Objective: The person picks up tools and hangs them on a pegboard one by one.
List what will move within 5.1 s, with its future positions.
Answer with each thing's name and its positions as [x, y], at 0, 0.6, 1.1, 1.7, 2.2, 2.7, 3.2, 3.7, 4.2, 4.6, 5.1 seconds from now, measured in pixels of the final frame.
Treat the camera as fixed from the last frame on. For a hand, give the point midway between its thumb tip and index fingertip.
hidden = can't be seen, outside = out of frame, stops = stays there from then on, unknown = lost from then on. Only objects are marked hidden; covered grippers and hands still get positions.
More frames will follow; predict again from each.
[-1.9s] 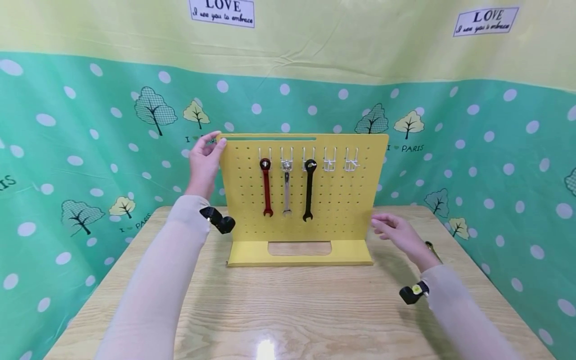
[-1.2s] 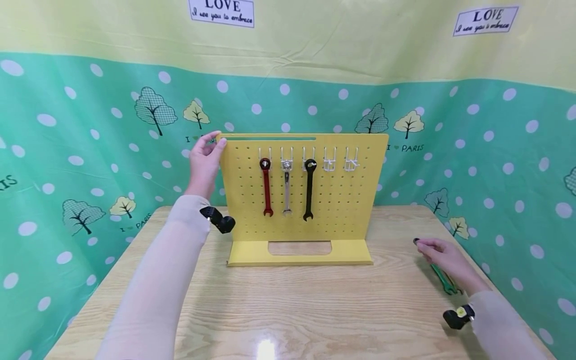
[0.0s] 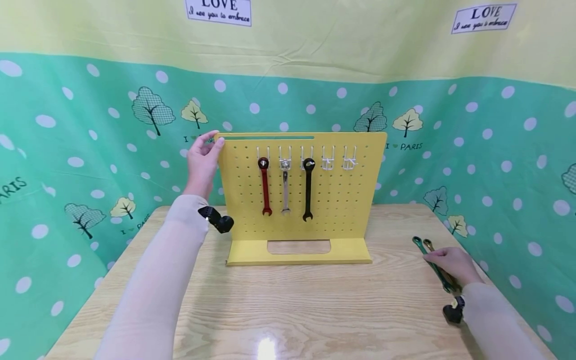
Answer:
green wrench: [432, 264] [431, 264] [434, 263] [435, 264] [431, 261] [411, 243] [388, 229] [362, 213] [344, 197] [337, 194] [333, 195]
right hand: [428, 260] [429, 261] [430, 260] [429, 259] [425, 254] [405, 237] [382, 222] [356, 207] [339, 191] [331, 187] [329, 188]

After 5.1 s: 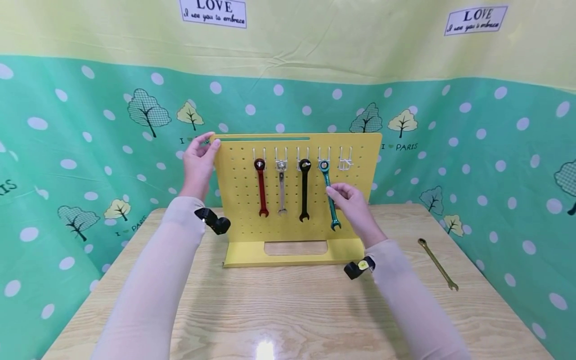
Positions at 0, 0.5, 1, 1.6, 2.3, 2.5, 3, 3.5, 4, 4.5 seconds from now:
green wrench: [329, 195] [325, 190] [323, 188] stops
right hand: [325, 189] [322, 185] [320, 184] [325, 188] [344, 200] [356, 206] [386, 221] [414, 238] [434, 249] [435, 255]

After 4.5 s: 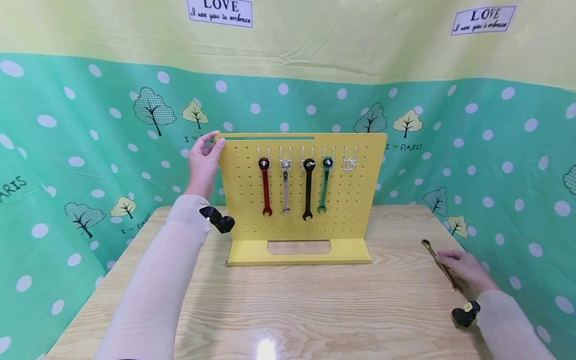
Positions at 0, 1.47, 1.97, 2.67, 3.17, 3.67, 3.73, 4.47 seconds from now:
gold wrench: [442, 265] [442, 264] [439, 263] [416, 240] [391, 225] [373, 205] [371, 203] [361, 194]
right hand: [439, 256] [437, 259] [436, 255] [410, 235] [388, 221] [370, 200] [369, 199] [358, 190]

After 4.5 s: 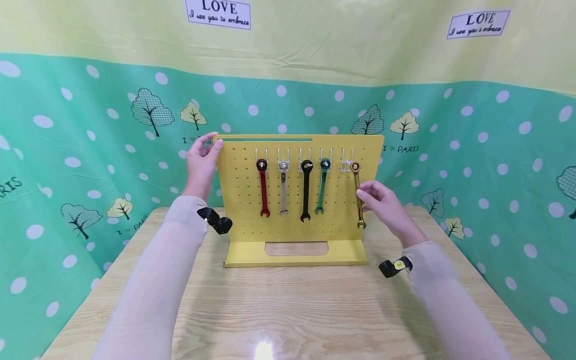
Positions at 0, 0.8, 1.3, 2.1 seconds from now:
gold wrench: [358, 195] [348, 190] stops

